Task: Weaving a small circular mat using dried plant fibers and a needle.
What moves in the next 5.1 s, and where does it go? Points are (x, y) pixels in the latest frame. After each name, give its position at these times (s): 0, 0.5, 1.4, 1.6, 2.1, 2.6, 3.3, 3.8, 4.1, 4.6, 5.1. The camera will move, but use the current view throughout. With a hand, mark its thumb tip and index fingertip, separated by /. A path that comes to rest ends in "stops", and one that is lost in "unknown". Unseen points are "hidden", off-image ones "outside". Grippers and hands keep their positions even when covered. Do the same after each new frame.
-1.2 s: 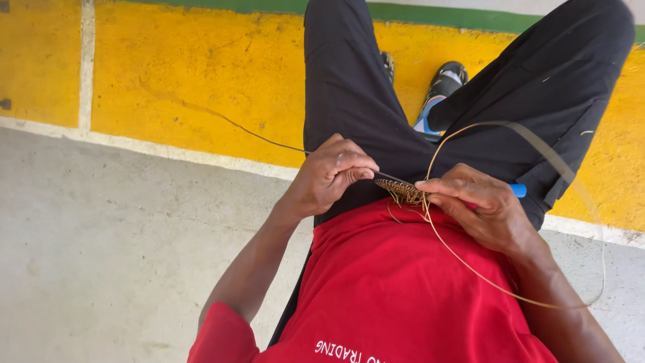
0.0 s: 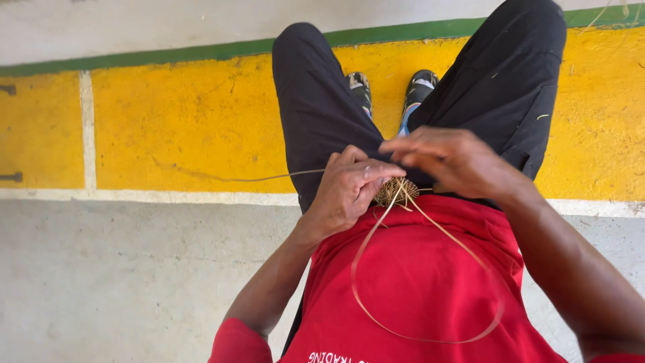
long pale plant fiber strand: (443, 341) (387, 289) (471, 241) (345, 144) (440, 25) (408, 121) (476, 69) (460, 40) (469, 32) (487, 58) (484, 46)
left hand: (390, 180)/(403, 173) (391, 185)/(402, 176) (388, 174)/(399, 167) (388, 179)/(401, 171) (386, 167)/(396, 160) (396, 178)/(397, 168) (383, 167)/(393, 160) (386, 168)/(385, 164) (386, 168)/(386, 164) (387, 168)/(387, 162) (387, 166)/(390, 160)
right hand: (411, 159)/(392, 144) (447, 76)/(443, 71) (394, 159)/(391, 154) (399, 105)/(422, 121) outside/(436, 10) (417, 169)/(408, 158) (422, 187)/(419, 181) (415, 168)/(415, 162) (416, 165)/(416, 158) (408, 172)/(408, 163) (412, 172)/(413, 164)

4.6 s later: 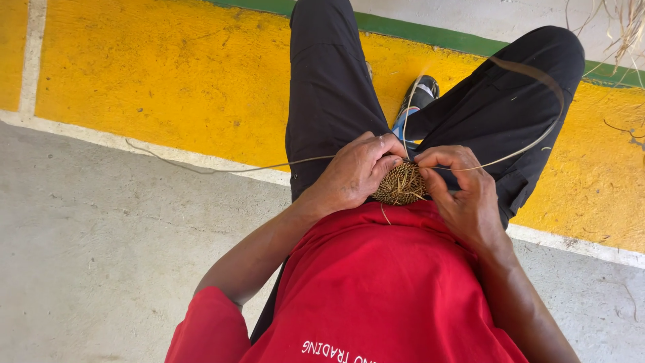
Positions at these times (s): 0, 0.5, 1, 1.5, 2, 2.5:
small round woven mat: (401, 184) (403, 184) (400, 186) (406, 193) (406, 187) (411, 194)
long pale plant fiber strand: (534, 73) (535, 59) (536, 69) (507, 198) (467, 315) (433, 339)
left hand: (401, 161)/(401, 155) (402, 160)/(405, 155) (404, 164)/(402, 161) (405, 177)/(409, 173) (403, 175)/(417, 165) (399, 187)/(425, 183)
right hand: (422, 171)/(425, 162) (426, 171)/(429, 164) (417, 177)/(421, 171) (431, 162)/(426, 155) (428, 179)/(424, 169) (418, 178)/(414, 169)

